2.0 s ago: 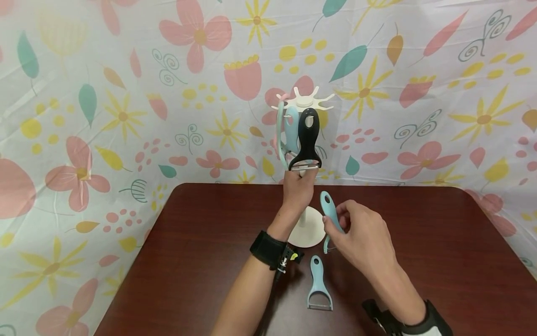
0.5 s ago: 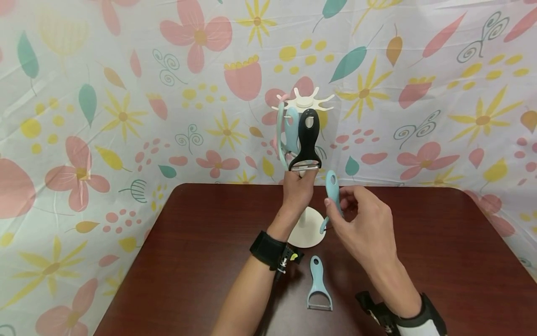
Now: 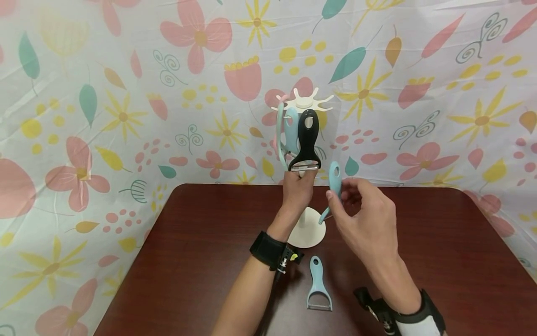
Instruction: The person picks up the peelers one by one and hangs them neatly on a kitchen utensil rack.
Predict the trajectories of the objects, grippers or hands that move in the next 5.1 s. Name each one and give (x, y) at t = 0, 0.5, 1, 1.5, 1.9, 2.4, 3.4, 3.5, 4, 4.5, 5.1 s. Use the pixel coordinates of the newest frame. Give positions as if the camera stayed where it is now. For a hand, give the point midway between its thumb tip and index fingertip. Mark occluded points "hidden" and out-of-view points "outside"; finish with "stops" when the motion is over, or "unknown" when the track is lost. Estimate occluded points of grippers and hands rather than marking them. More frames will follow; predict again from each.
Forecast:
light blue peeler: (335, 186) (338, 177) (339, 167) (343, 155) (344, 142) (339, 131) (325, 130) (325, 130) stops
left hand: (326, 162) (326, 166) (326, 165) (326, 163) (326, 163) (326, 166) (326, 168) (325, 170) (321, 172) stops
right hand: (344, 190) (347, 181) (348, 173) (352, 160) (352, 148) (346, 137) (333, 134) (333, 134) (334, 139) (340, 150) (345, 169)

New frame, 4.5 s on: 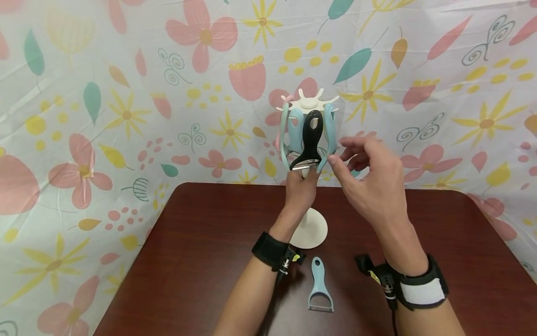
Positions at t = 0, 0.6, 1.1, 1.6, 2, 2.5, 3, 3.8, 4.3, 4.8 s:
right hand: (345, 151) (349, 170) (342, 191) (343, 207) (341, 216) (336, 232) (332, 245) (328, 263) (326, 268) (325, 270)

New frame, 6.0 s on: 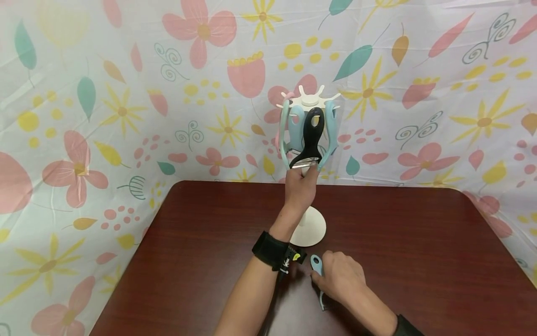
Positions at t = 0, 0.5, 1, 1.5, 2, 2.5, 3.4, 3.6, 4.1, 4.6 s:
light blue peeler: (319, 276) (321, 270) (328, 259) (330, 247) (333, 239) (335, 233) (339, 218) (340, 213) (343, 200) (346, 186)
right hand: (328, 273) (330, 265) (336, 257) (335, 244) (337, 236) (341, 230) (344, 216) (345, 212) (349, 200) (354, 185)

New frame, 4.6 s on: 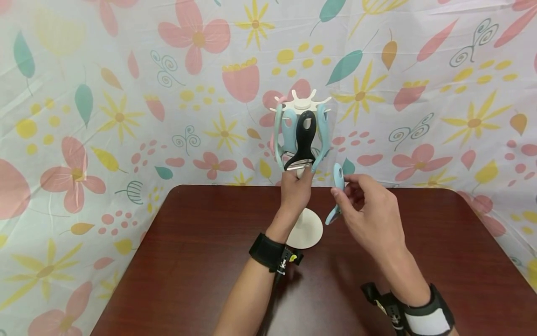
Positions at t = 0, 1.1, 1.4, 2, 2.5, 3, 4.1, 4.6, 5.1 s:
light blue peeler: (339, 187) (344, 163) (347, 153) (348, 135) (345, 123) (339, 117) (329, 119) (328, 121) (327, 126)
right hand: (347, 186) (352, 161) (355, 151) (354, 135) (352, 122) (346, 116) (336, 118) (334, 121) (337, 123)

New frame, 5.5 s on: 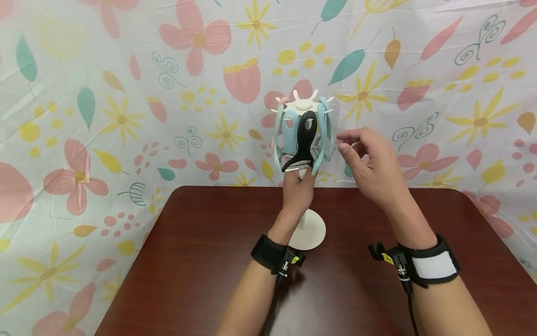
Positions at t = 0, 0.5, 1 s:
right hand: (347, 141) (350, 169) unknown

